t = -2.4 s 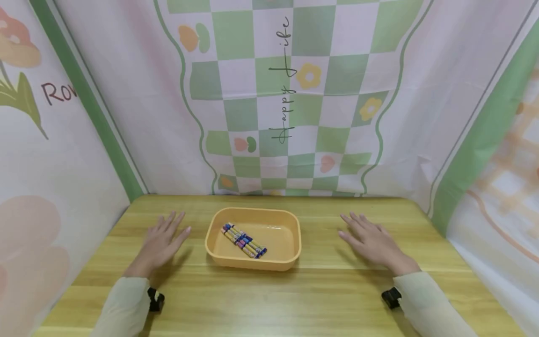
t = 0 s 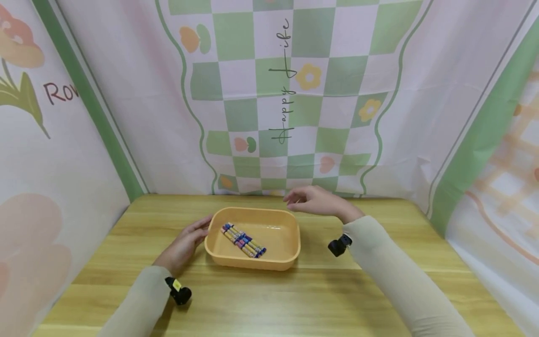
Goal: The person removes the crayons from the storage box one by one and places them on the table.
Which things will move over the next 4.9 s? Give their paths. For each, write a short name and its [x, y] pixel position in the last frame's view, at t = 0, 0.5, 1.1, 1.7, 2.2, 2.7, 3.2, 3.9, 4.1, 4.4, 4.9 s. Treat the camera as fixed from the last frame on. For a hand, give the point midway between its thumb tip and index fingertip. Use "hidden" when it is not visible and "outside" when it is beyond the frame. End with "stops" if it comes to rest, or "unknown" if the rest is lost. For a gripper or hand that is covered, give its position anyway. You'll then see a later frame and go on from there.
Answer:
dark purple crayon: [256, 244] [256, 244] [256, 244] [257, 245] [258, 243] [272, 222] [307, 220] [320, 241] stops
right hand: [297, 206] [273, 220] [265, 236] [265, 242] [265, 241] [281, 221] [315, 219] [329, 240] [329, 240] [327, 229] [298, 210]

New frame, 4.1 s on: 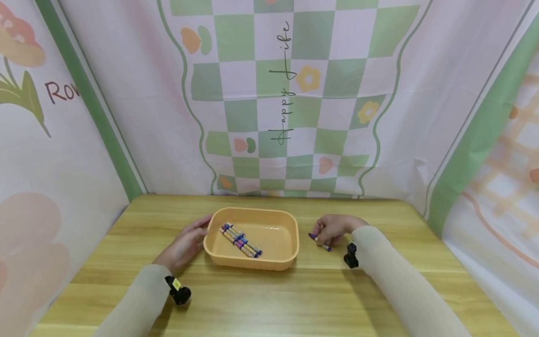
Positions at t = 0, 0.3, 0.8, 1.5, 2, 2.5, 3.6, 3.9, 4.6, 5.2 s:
light blue crayon: [251, 246] [251, 246] [251, 246] [251, 246] [251, 246] [253, 245] [310, 220] [323, 234] [324, 241] [325, 241]
right hand: [328, 240] [326, 230] [297, 210] [260, 233] [260, 244] [261, 242] [320, 218] [333, 232] [333, 239] [323, 218]

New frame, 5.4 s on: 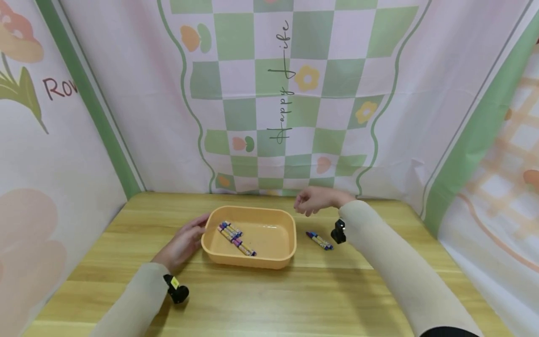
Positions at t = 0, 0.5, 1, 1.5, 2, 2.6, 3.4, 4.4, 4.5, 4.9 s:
light pink crayon: [246, 247] [246, 247] [246, 247] [246, 247] [247, 247] [253, 236] [309, 218] [326, 240] stops
right hand: [307, 210] [273, 219] [258, 237] [256, 244] [258, 245] [262, 234] [319, 217] [337, 239] [337, 239] [330, 223]

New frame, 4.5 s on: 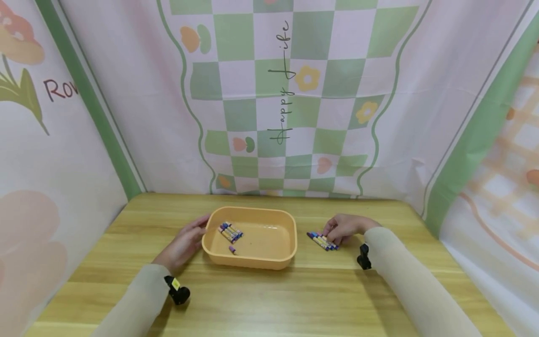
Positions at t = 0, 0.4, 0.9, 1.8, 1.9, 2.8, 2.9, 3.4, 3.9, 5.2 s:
magenta crayon: [236, 253] [236, 253] [236, 253] [236, 253] [236, 253] [236, 251] [236, 251] [246, 240] [273, 214] [331, 240]
right hand: [338, 239] [331, 223] [298, 208] [251, 241] [250, 243] [251, 253] [252, 253] [259, 236] [285, 213] [341, 238]

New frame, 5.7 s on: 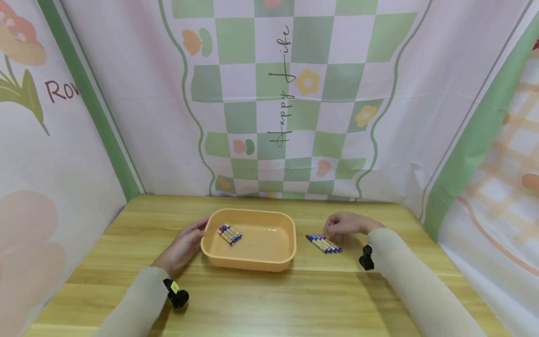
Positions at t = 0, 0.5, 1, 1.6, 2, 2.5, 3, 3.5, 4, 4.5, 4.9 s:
white crayon: [233, 231] [233, 231] [233, 231] [233, 231] [234, 231] [236, 232] [245, 231] [280, 216] [320, 222] [332, 239] [335, 241]
right hand: [339, 232] [312, 210] [273, 217] [249, 227] [247, 230] [249, 233] [258, 231] [292, 217] [334, 223] [345, 240] [346, 244]

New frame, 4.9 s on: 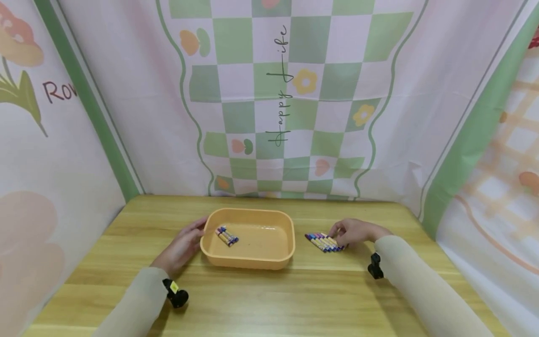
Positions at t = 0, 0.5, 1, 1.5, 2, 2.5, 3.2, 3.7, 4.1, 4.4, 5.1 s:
blue crayon: [229, 233] [229, 233] [229, 233] [229, 233] [229, 233] [230, 233] [234, 230] [258, 216] [292, 214] [318, 221] [337, 238]
right hand: [345, 243] [340, 231] [303, 212] [261, 216] [246, 227] [243, 233] [246, 231] [270, 216] [305, 215] [333, 223] [350, 240]

